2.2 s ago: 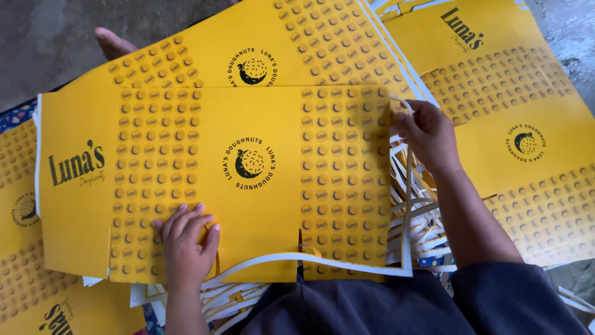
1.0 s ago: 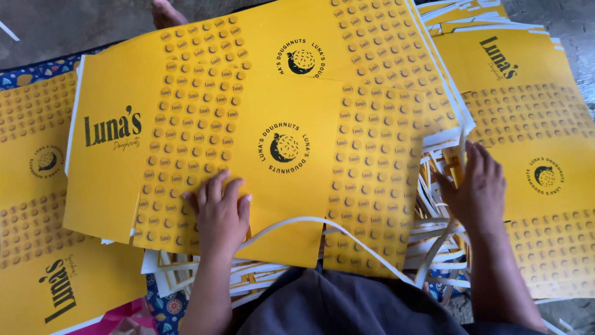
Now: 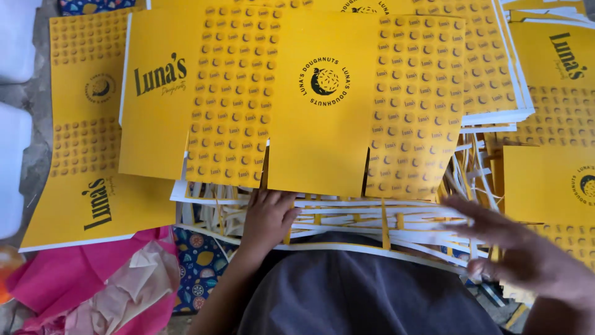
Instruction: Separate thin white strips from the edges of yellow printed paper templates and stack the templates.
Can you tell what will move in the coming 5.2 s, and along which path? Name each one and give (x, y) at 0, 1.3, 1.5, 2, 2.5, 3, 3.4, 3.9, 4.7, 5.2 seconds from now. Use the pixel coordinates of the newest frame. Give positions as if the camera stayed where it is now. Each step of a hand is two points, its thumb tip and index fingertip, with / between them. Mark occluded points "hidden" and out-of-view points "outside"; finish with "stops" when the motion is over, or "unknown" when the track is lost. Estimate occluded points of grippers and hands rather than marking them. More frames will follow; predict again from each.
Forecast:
yellow printed paper template: (293, 102) (292, 92) (341, 80) outside outside outside outside outside hidden hidden
left hand: (298, 209)/(297, 195) (295, 174)/(283, 149) (344, 176)/(344, 145) (531, 203)/(512, 177) (497, 196)/(500, 184) (401, 162)/(407, 138) (275, 148)/(270, 128) (203, 144)/(185, 125) (203, 135)/(192, 114) (216, 133)/(200, 114)
right hand: (469, 269)/(438, 228) (436, 155)/(445, 143) (513, 166)/(538, 156) (584, 321)/outside (533, 287)/(547, 295) (565, 270)/outside (511, 159)/(545, 140) (305, 110)/(296, 82) (292, 108)/(288, 75) (295, 109)/(292, 79)

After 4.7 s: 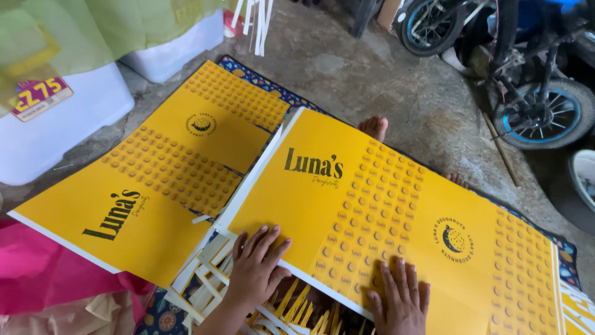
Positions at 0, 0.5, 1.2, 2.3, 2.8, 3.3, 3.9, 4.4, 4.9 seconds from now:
yellow printed paper template: (404, 223) (404, 223) (404, 223) (438, 273) (441, 250) (451, 253) (455, 248) (465, 254) (464, 252)
thin white paper strip: hidden hidden hidden (257, 264) (295, 247) (313, 261) (314, 263) (321, 265) (318, 260)
left hand: (290, 271)/(290, 241) (294, 268)/(292, 240) (288, 271)/(286, 246) (215, 286)/(208, 226) (300, 274)/(299, 255) (321, 299)/(319, 276) (317, 271)/(298, 282) (324, 209)/(312, 224) (305, 206)/(316, 206)
right hand: (370, 292)/(384, 262) (370, 291)/(382, 265) (372, 279)/(379, 270) unknown

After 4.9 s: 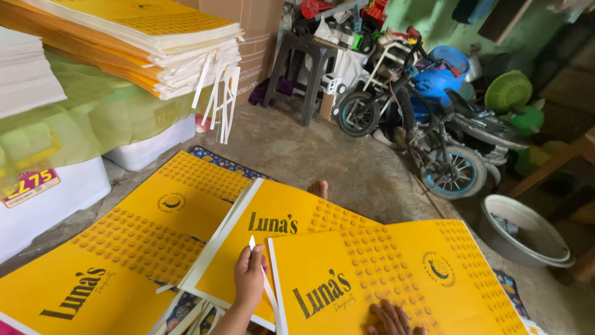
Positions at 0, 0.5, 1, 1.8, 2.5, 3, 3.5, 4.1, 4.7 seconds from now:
yellow printed paper template: (398, 279) (398, 277) (405, 283) (402, 284) (408, 292) (418, 302) (416, 310) (419, 313) outside
thin white paper strip: (271, 298) (290, 285) (277, 309) (284, 298) (277, 322) outside outside outside outside
left hand: (256, 249)/(266, 250) (297, 293)/(292, 284) (284, 307)/(285, 289) (289, 318)/(284, 295) unknown
right hand: (370, 323)/(373, 305) (366, 319)/(372, 303) (367, 323)/(377, 302) (366, 324)/(373, 304) (368, 317)/(377, 298) (371, 312)/(379, 295) (369, 311)/(378, 298) (369, 314)/(376, 299) outside/(356, 334)

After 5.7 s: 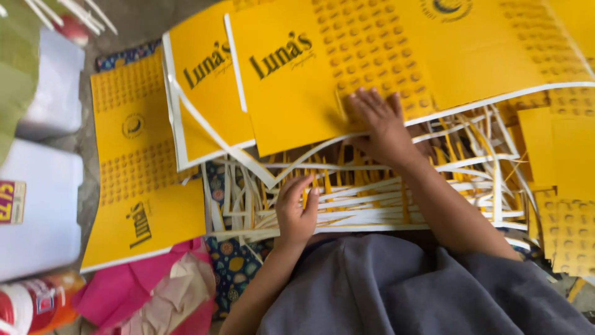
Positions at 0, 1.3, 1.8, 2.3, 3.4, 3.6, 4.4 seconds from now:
yellow printed paper template: (409, 47) (392, 53) (377, 65) (340, 68) (328, 89) (326, 89) (308, 87)
thin white paper strip: (321, 147) (337, 137) (379, 136) (345, 151) (320, 176) (323, 175) (392, 165)
left hand: (316, 187)/(312, 174) (323, 98)/(312, 76) (296, 118)/(287, 96) (289, 119)/(276, 100) (322, 128)/(313, 102) (322, 128)/(314, 103) (352, 100)/(340, 74)
right hand: (353, 143)/(350, 97) (342, 133)/(345, 132) (400, 129)/(394, 127) (354, 150)/(352, 151) (331, 173)/(332, 175) (329, 173)/(334, 176) (413, 162)/(413, 155)

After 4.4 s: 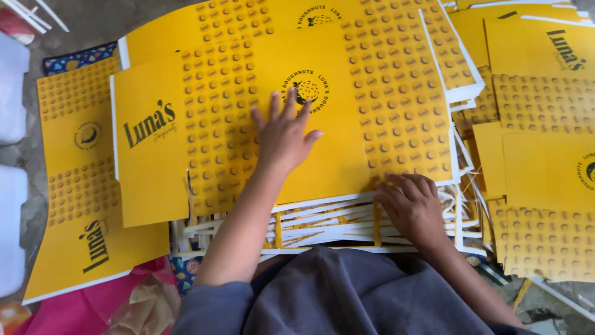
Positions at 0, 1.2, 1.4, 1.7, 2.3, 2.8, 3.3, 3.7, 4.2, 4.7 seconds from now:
yellow printed paper template: (274, 116) (265, 122) (266, 125) (264, 125) (266, 125) (268, 121) (264, 117) stops
thin white paper strip: (358, 197) (401, 202) (400, 203) (400, 208) (401, 224) (408, 230) (407, 224) (424, 203) (429, 151) (423, 122)
left hand: (319, 131)/(307, 103) (331, 129)/(328, 112) (331, 132)/(328, 113) (331, 134)/(328, 115) (327, 148)/(327, 125) stops
right hand: (378, 195)/(378, 188) (425, 208)/(431, 195) (433, 192)/(436, 180) (424, 194)/(422, 193) (413, 180)/(409, 187) (420, 173)/(418, 183) (416, 154)/(417, 159) (429, 135)/(413, 139) (433, 153)/(430, 164) (420, 120)/(421, 121)

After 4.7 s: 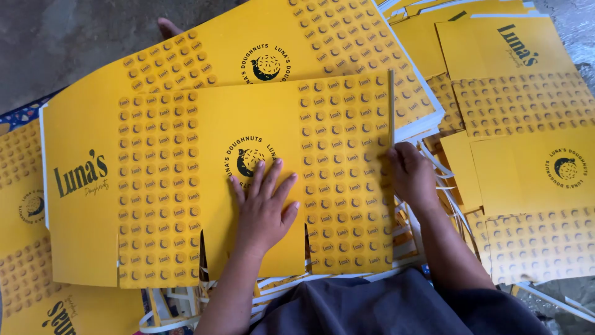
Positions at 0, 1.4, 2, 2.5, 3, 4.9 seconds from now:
yellow printed paper template: (218, 181) (214, 183) (215, 184) (226, 181) (368, 100) hidden
thin white paper strip: (394, 154) (396, 156) (410, 161) hidden hidden hidden
left hand: (296, 202)/(295, 179) (294, 203)/(294, 178) (295, 201)/(295, 175) (311, 186)/(306, 158) (371, 218)/(371, 189) (199, 246)/(161, 228)
right hand: (390, 152)/(392, 151) (383, 90)/(391, 89) (400, 163)/(403, 163) (391, 171)/(409, 157) (544, 189)/(539, 203) (312, 159)/(314, 121)

